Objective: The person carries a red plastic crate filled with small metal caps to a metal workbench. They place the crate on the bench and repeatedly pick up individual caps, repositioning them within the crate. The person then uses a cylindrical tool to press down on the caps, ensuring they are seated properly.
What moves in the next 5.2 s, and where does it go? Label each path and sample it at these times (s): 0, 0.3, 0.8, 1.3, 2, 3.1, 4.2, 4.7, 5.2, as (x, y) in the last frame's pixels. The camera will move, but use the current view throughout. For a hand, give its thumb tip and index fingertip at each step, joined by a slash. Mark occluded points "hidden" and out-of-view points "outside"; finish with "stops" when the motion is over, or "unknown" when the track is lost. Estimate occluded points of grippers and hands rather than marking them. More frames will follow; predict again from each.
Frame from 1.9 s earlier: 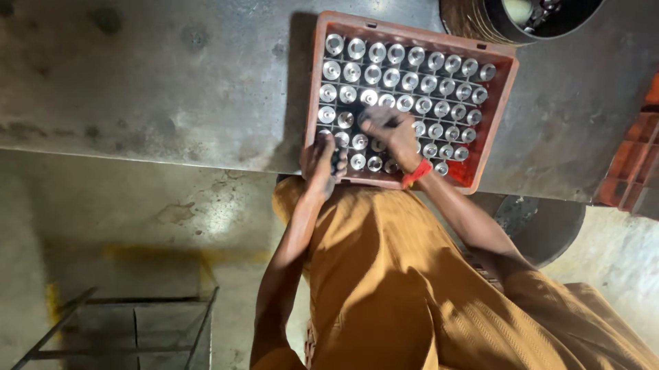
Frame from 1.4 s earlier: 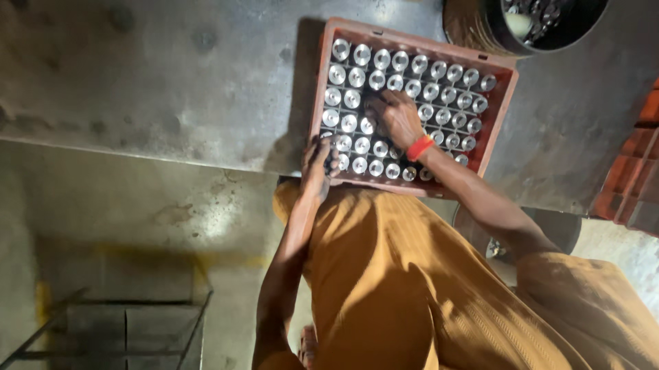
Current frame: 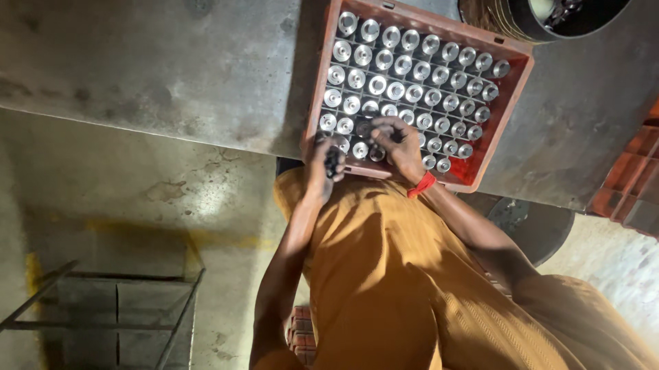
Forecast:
handful of small dark parts: (332, 161) (330, 159) (349, 159) (327, 162) (317, 167) (301, 166) (301, 151) (320, 150) (314, 146)
left hand: (331, 139)/(341, 143) (322, 140)/(329, 145) (347, 142)/(348, 126) (318, 142)/(329, 144) (311, 147)/(321, 145) (288, 149)/(296, 146) (293, 133)/(304, 122) (313, 129)/(324, 129) (320, 132)/(328, 122)
right hand: (371, 138)/(369, 127) (376, 142)/(366, 128) (360, 145)/(356, 139) (372, 160)/(361, 150) (357, 150)/(353, 141) (330, 147)/(330, 137) (335, 133)/(334, 117) (355, 127)/(353, 118) (350, 141)/(345, 117)

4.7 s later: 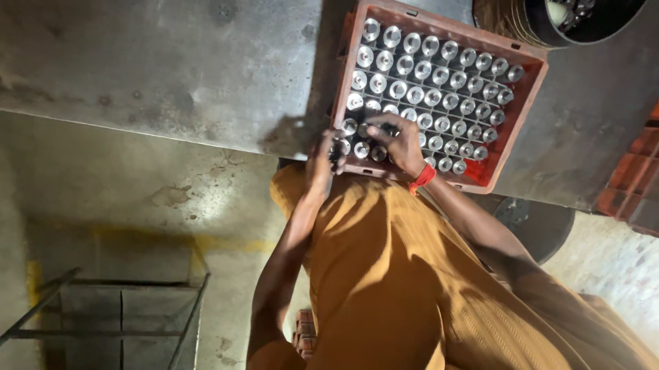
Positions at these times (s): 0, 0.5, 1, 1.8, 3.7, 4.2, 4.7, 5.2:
handful of small dark parts: (336, 153) (332, 150) (325, 155) (315, 147) (275, 151) (270, 149) (295, 148) (371, 151)
left hand: (330, 133)/(339, 133) (338, 136)/(345, 126) (320, 133)/(330, 131) (309, 130)/(320, 131) (264, 129)/(275, 128) (259, 127)/(269, 126) (287, 131)/(296, 128) (359, 126)/(375, 120)
right hand: (371, 130)/(369, 122) (366, 144)/(361, 121) (363, 111)/(358, 100) (364, 89)/(366, 79) unknown

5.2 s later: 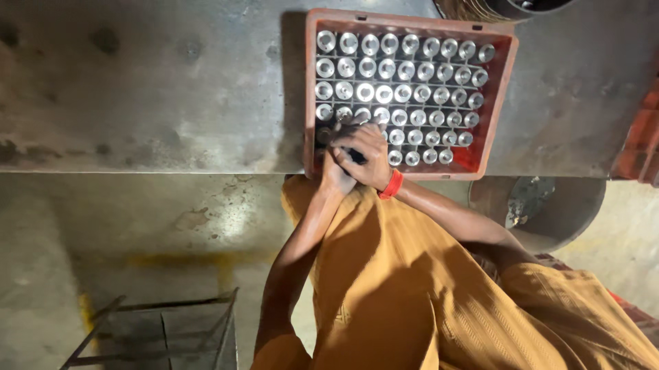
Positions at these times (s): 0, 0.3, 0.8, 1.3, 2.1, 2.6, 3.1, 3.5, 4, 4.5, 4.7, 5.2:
handful of small dark parts: (353, 155) (350, 147) (326, 160) (339, 153) (319, 160) (326, 170) (314, 176) (370, 159) outside hidden hidden hidden
left hand: (340, 132)/(355, 123) (340, 130)/(349, 125) (321, 143)/(328, 136) (328, 138)/(328, 126) (306, 139)/(318, 139) (324, 149)/(328, 150) (308, 153)/(315, 156) (360, 151)/(376, 149) (307, 102)/(279, 100) (305, 103)/(280, 99) (310, 106)/(283, 99) (302, 101)/(275, 96)
right hand: (337, 149)/(337, 141) (352, 130)/(353, 122) (355, 66)/(337, 60) (344, 142)/(334, 139) (346, 102)/(350, 80) (354, 135)/(352, 124) (354, 126)/(344, 106) (380, 119)/(358, 126) outside unknown

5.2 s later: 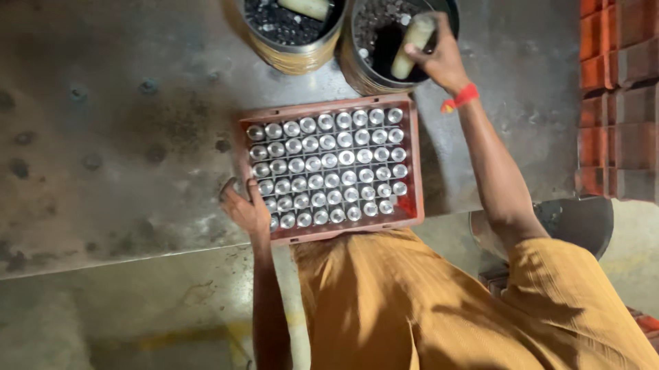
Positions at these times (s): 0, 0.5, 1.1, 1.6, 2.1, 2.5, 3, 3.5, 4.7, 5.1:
pale cylindrical pressing tool: (413, 46) (410, 183) (409, 192) (431, 187) (428, 186) (417, 196) (443, 198) (417, 169) (400, 101) (372, 134)
left hand: (253, 179)/(231, 178) (238, 182)/(221, 181) (244, 185)/(230, 185) (253, 183)/(237, 182) (244, 180)/(227, 179) (243, 181)/(226, 179) (240, 183)/(223, 181) (239, 185)/(219, 182) (253, 178)/(230, 180) (254, 179)/(225, 177)
right hand: (400, 46)/(416, 13) (414, 176)/(399, 158) (400, 200)/(412, 177) (427, 189)/(454, 167) (458, 186)/(438, 157) (440, 189)/(427, 167) (420, 210)/(446, 197) (404, 176)/(415, 165) (385, 110)/(399, 91) (368, 136)/(376, 116)

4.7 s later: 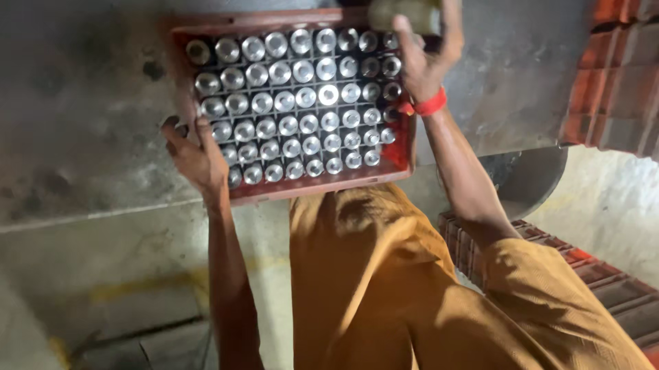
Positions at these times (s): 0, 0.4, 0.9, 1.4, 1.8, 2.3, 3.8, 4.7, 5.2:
pale cylindrical pressing tool: (406, 15) (368, 63) (397, 77) (403, 96) (392, 121) (404, 142) (325, 148) (353, 119) (355, 83)
left hand: (204, 118)/(172, 119) (204, 120)/(163, 115) (195, 122)/(149, 113) (192, 120)/(146, 112) (188, 123)/(140, 115) (189, 118)/(137, 114) (197, 158)/(165, 154) (192, 161)/(165, 161) (178, 174)/(169, 173)
right hand: (381, 29)/(402, 1) (358, 66)/(372, 38) (384, 86)/(404, 58) (386, 106)/(410, 81) (385, 127)/(404, 108) (389, 151)/(405, 133) (333, 156)/(334, 135) (351, 131)/(353, 108) (359, 97)/(376, 62)

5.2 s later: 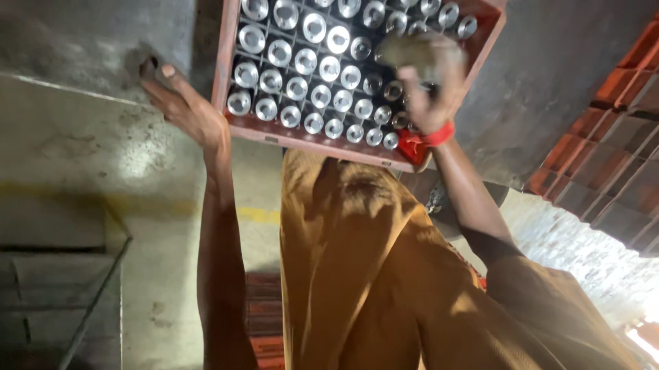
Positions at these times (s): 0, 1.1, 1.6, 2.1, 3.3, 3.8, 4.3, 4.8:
pale cylindrical pressing tool: (417, 53) outside outside outside outside (353, 65) (311, 98) (319, 124)
left hand: (165, 71)/(146, 67) (159, 76)/(152, 72) (163, 75)/(156, 68) (203, 77)/(190, 66) (201, 58)/(186, 46) (195, 61)/(181, 47) (188, 64)/(172, 50) (188, 58)/(171, 45)
right hand: (412, 70)/(451, 40) (440, 3)/outside outside (352, 13)/outside (345, 6)/outside (338, 84)/(355, 73) (307, 116)/(311, 104) (318, 142)/(333, 127)

